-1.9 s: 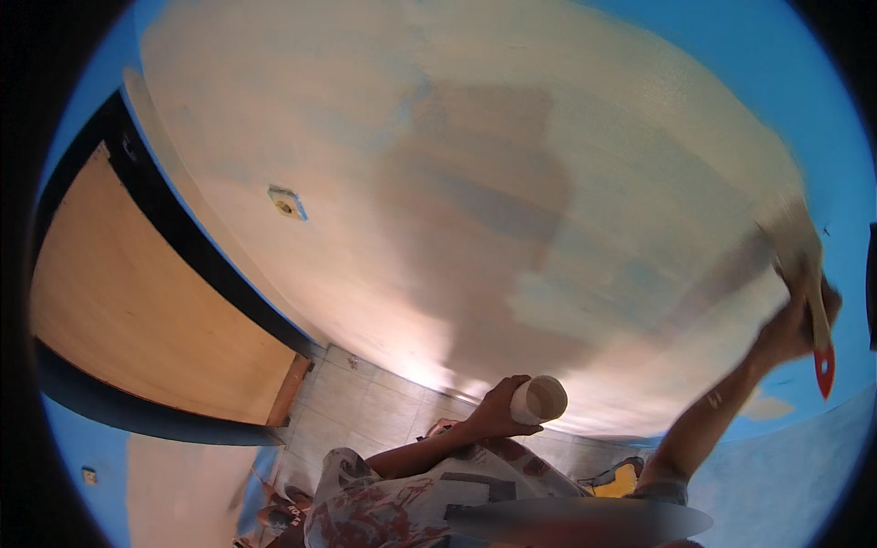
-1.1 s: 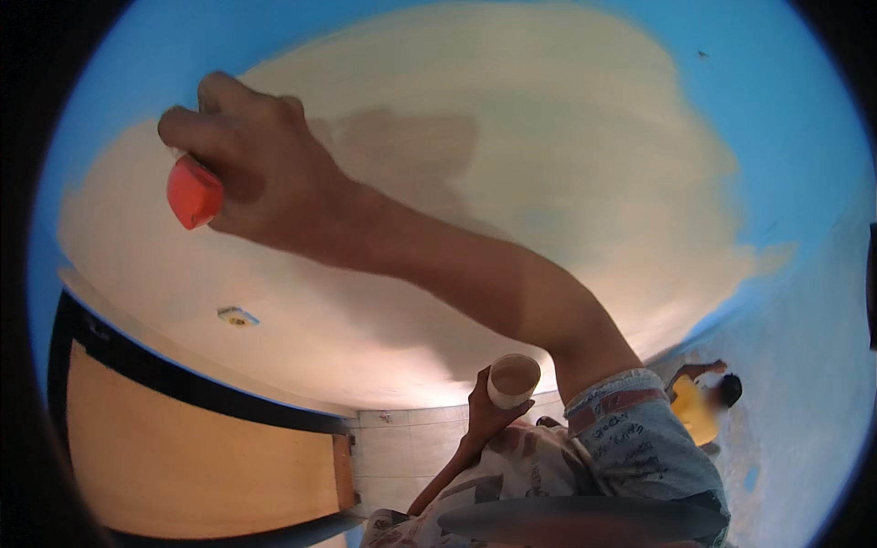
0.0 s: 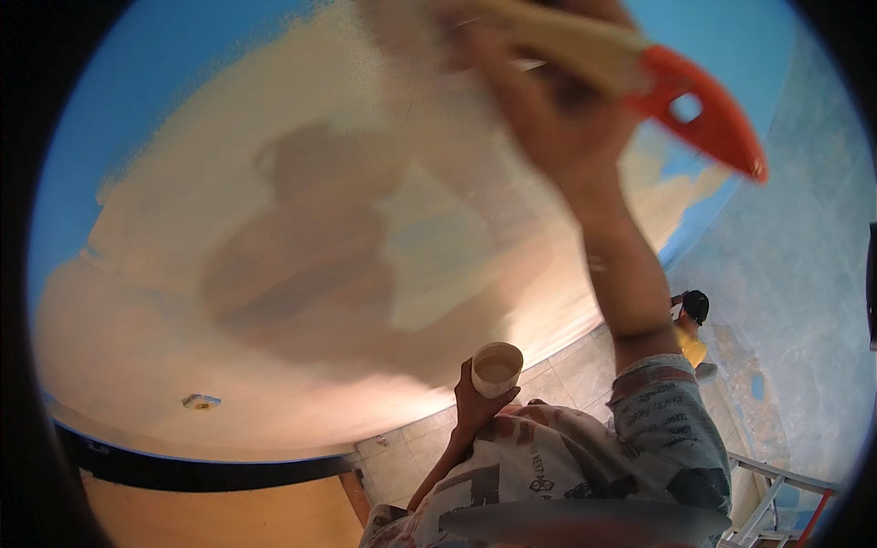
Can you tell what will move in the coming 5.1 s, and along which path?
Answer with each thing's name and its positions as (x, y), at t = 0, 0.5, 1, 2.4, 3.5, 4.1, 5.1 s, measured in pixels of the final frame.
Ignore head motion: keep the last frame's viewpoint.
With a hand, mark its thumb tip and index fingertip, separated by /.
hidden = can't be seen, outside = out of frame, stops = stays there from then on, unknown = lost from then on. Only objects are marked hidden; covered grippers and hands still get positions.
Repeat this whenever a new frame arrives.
paintbrush with red-tipped handle: (569, 48) (629, 78) (696, 98) (602, 96) (95, 281) (704, 113) outside
white plastic paint cup: (496, 369) (503, 371) (505, 375) (501, 384) (465, 387) (498, 368) (476, 365)
left hand: (518, 387)/(482, 356) (521, 392)/(488, 358) (525, 395)/(491, 361) (518, 406)/(489, 370) (492, 399)/(444, 380) (514, 391)/(475, 357) (496, 384)/(456, 357)
right hand: (463, 9)/(483, 15) (606, 59)/(612, 54) (696, 87)/(695, 89) (570, 86)/(578, 79) (82, 288)/(73, 268) (706, 105)/(702, 112) outside

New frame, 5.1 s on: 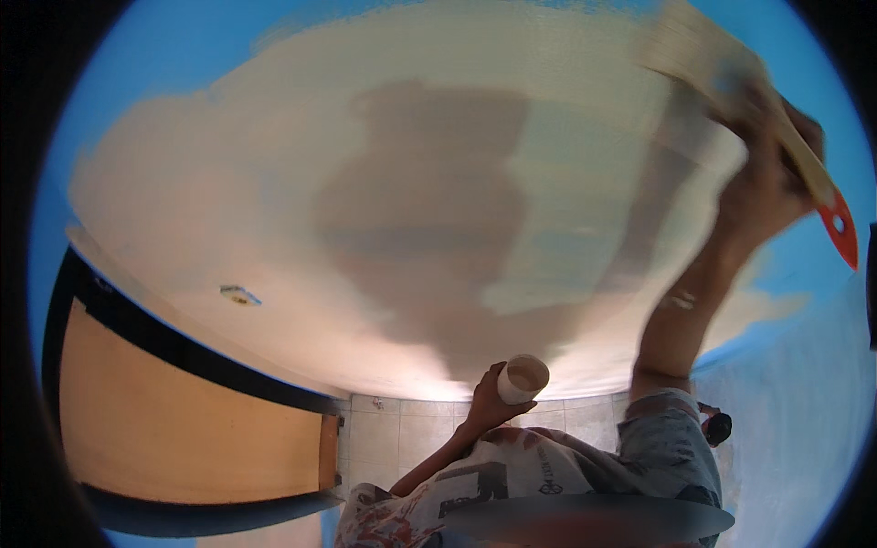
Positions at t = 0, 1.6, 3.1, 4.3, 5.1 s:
paintbrush with red-tipped handle: (770, 116) (673, 370) (644, 324) (570, 358) (509, 378)
white plastic paint cup: (523, 378) (513, 384) (490, 387) (519, 385) (502, 389)
left hand: (533, 403)/(509, 362) (518, 410)/(510, 367) (501, 412)/(476, 370) (526, 416)/(504, 355) (515, 415)/(491, 356)
right hand: (754, 93)/(765, 95) (669, 380)/(677, 378) (649, 336)/(641, 328) (545, 382)/(550, 357) (504, 393)/(492, 377)

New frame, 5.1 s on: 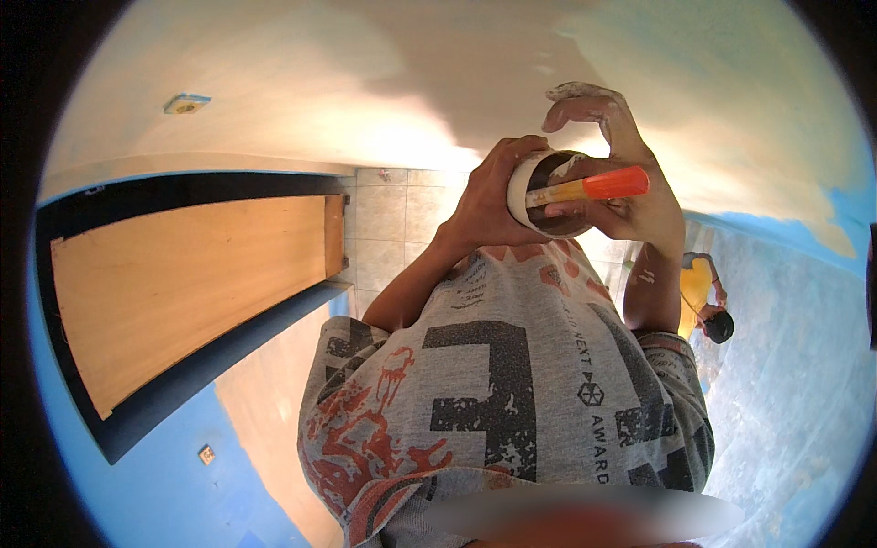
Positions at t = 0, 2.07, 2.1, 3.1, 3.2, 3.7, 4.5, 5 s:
paintbrush with red-tipped handle: (575, 190) (633, 259) (632, 259) (694, 223) (692, 228) (653, 279) (701, 242) (699, 260)
white plastic paint cup: (551, 195) (589, 221) (589, 221) (598, 188) (599, 186) (601, 195) (600, 196) (593, 192)
left hand: (560, 235)/(544, 143) (588, 246)/(598, 174) (587, 246)/(598, 175) (602, 234)/(590, 144) (605, 233)/(592, 143) (598, 234)/(589, 154) (605, 238)/(594, 156) (599, 230)/(585, 154)
right hand: (562, 212)/(550, 181) (620, 261)/(622, 236) (619, 259)/(620, 235) (689, 218)/(699, 226) (685, 227)/(700, 238) (639, 291)/(657, 289) (705, 231)/(711, 251) (694, 251)/(700, 270)

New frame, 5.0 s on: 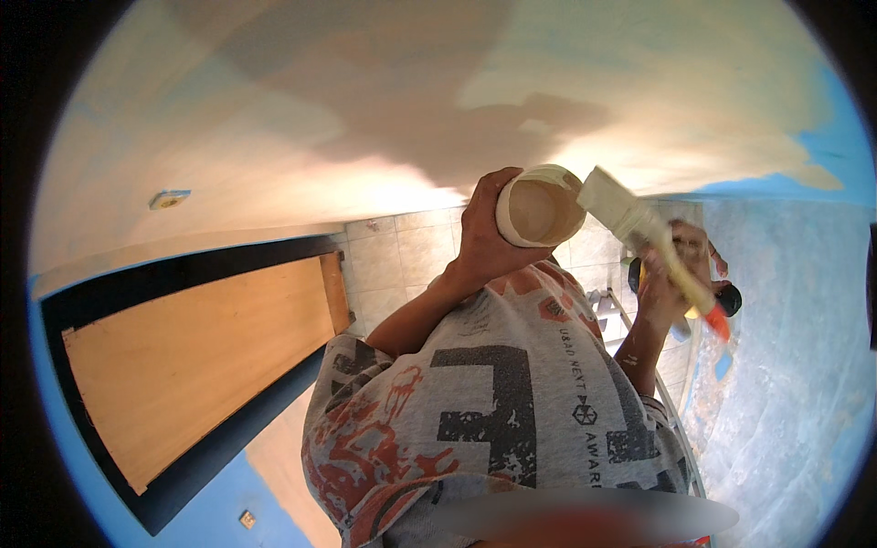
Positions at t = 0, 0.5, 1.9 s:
paintbrush with red-tipped handle: (655, 244) (609, 283) (635, 239)
right hand: (647, 237)/(660, 253) (598, 311)/(624, 293) (632, 232)/(632, 245)

